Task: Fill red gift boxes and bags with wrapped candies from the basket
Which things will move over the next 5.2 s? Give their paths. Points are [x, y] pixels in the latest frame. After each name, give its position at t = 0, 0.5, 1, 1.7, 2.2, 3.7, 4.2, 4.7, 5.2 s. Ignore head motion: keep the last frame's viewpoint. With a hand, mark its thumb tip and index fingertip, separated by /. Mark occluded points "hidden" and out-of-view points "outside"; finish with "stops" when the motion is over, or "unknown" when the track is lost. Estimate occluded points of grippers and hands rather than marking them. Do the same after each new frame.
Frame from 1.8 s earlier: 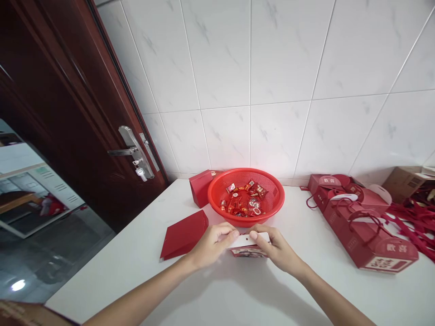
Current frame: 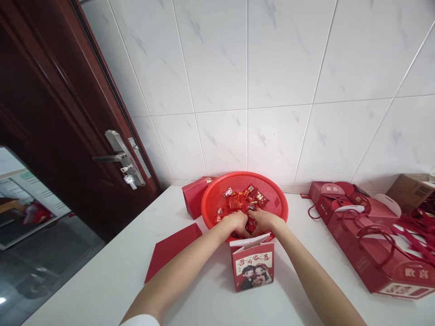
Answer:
red plastic basket: [245, 204] [249, 207] [251, 201] [248, 200] [247, 200] [252, 195] [250, 194] [250, 203] [249, 206]
handful of red wrapped candies: hidden hidden hidden [250, 207] [250, 206] [250, 200] [252, 199] [255, 199] [261, 205]
left hand: [246, 240]/[244, 228] [246, 237]/[246, 223] [247, 219]/[248, 212] [246, 209]/[250, 201] [251, 206]/[251, 199] [245, 204]/[241, 189] [243, 203]/[241, 190] [244, 203]/[245, 191] [254, 209]/[247, 187]
right hand: [254, 238]/[248, 219] [252, 239]/[250, 219] [256, 223]/[250, 204] [252, 210]/[249, 204] [254, 201]/[253, 201] [257, 196]/[256, 196] [260, 192]/[259, 192] [263, 189]/[263, 191] [265, 193]/[262, 194]

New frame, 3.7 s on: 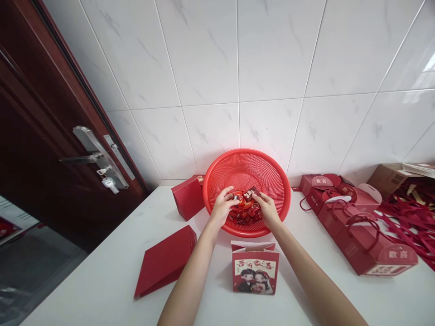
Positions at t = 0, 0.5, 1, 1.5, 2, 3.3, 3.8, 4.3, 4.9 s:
red plastic basket: [247, 192] [245, 191] [245, 201] [245, 206] stops
handful of red wrapped candies: [245, 197] [246, 197] [250, 196] [258, 203] [264, 225] [249, 238] [251, 235] hidden hidden
left hand: [240, 202]/[235, 187] [237, 201]/[235, 187] [239, 201]/[239, 189] [251, 207]/[242, 184] [256, 229]/[241, 200] [252, 265]/[256, 236] [252, 267]/[253, 232] [251, 261]/[257, 234] [235, 230]/[233, 221]
right hand: [252, 193]/[250, 193] [255, 189]/[254, 189] [258, 186]/[258, 188] [262, 190]/[258, 191] [257, 213]/[256, 221] [245, 234]/[243, 238] [254, 232]/[253, 234] [271, 226]/[267, 218] [261, 229]/[257, 224]

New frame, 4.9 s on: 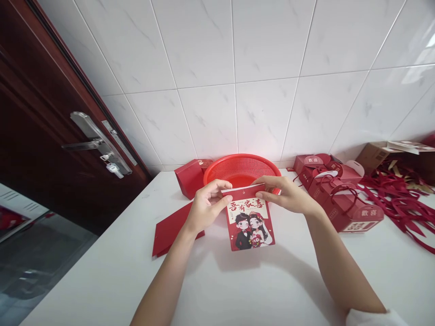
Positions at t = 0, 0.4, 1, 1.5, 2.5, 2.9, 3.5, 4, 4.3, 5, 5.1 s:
red gift bag with wedding couple print: [249, 218] [253, 220] [253, 221] [433, 171] [370, 193] [370, 193] [370, 193] hidden hidden hidden hidden
plain red gift bag with window: [173, 230] [173, 230] [173, 230] [173, 230] [183, 229] [202, 226] [236, 234] [242, 239] [245, 240] [243, 243] [243, 243]
left hand: [233, 196]/[231, 190] [233, 197]/[232, 198] [237, 196]/[235, 190] [207, 182]/[205, 178] [183, 220]/[178, 211] [202, 212]/[205, 202] [227, 228]/[228, 216] [235, 220]/[221, 228] [237, 216]/[224, 226] [244, 184]/[244, 186] [244, 187]/[245, 188]
right hand: [255, 193]/[252, 192] [255, 185]/[256, 193] [262, 191]/[264, 197] outside [233, 233]/[225, 227] [222, 231]/[215, 225] [252, 213]/[244, 214] [250, 210]/[258, 223] [255, 178]/[257, 186] [254, 196]/[254, 193] [254, 188]/[255, 186]

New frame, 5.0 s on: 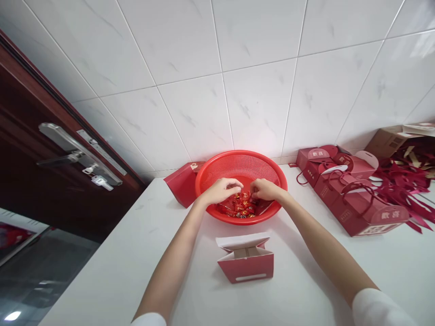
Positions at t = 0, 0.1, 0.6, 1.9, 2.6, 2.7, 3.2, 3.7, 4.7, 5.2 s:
handful of red wrapped candies: hidden hidden [258, 179] [251, 178] [255, 178] [256, 179] [258, 178] [257, 177] [242, 189] [240, 206]
left hand: [242, 191]/[243, 192] [243, 192]/[245, 192] [249, 213]/[254, 199] [247, 176]/[242, 182] [248, 189]/[251, 188] [244, 187]/[249, 184] [237, 197]/[242, 190] [247, 190]/[237, 192] [233, 170]/[242, 171] [234, 177]/[245, 175]
right hand: [255, 200]/[255, 197] [254, 191]/[255, 190] [256, 167]/[259, 171] [251, 170]/[257, 176] [248, 170]/[257, 176] [249, 170]/[257, 176] [249, 169]/[259, 175] [249, 169]/[258, 175] [243, 190]/[249, 178] [237, 209]/[243, 200]

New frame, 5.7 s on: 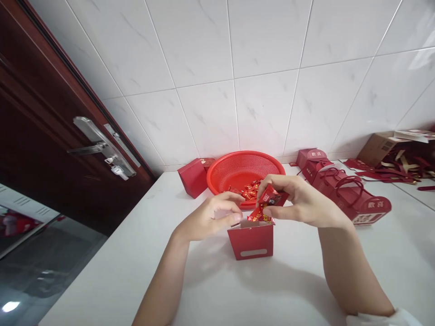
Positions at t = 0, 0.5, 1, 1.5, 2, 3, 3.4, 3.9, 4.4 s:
plain red gift bag with window: [251, 237] [254, 235] [256, 237] [266, 250] [258, 235] [272, 242] [274, 235] [252, 226] [252, 229]
handful of red wrapped candies: [267, 203] [258, 203] [262, 206] [302, 176] [288, 168] [278, 189] [274, 173] [259, 181] [250, 212]
left hand: [243, 214]/[246, 219] [246, 231]/[256, 212] [249, 236]/[254, 213] [257, 265]/[266, 241] [252, 229]/[253, 217] [263, 260]/[269, 234] [266, 250]/[275, 227] [249, 222]/[253, 203] [248, 222]/[254, 200]
right hand: [264, 211]/[264, 205] [259, 210]/[255, 207] [260, 212]/[255, 208] [297, 181]/[297, 170] [281, 173]/[286, 163] [267, 198]/[266, 195] [274, 173]/[264, 169] [261, 184]/[258, 176] [251, 214]/[240, 209]

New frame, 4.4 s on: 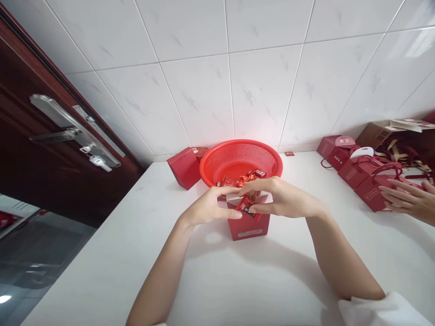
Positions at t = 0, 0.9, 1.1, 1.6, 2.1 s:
plain red gift bag with window: [248, 220] [249, 215] [249, 206] [249, 205] [257, 215]
handful of red wrapped candies: [247, 206] [252, 234] [255, 226] [256, 227] [261, 233]
left hand: [245, 216]/[251, 192] [241, 205]/[246, 186] [233, 188]/[230, 165] [227, 182]/[220, 160] [233, 188]/[233, 182]
right hand: [249, 207]/[237, 202] [268, 180]/[261, 174] [262, 181]/[257, 162] [256, 183]/[253, 178] [259, 169]/[267, 184]

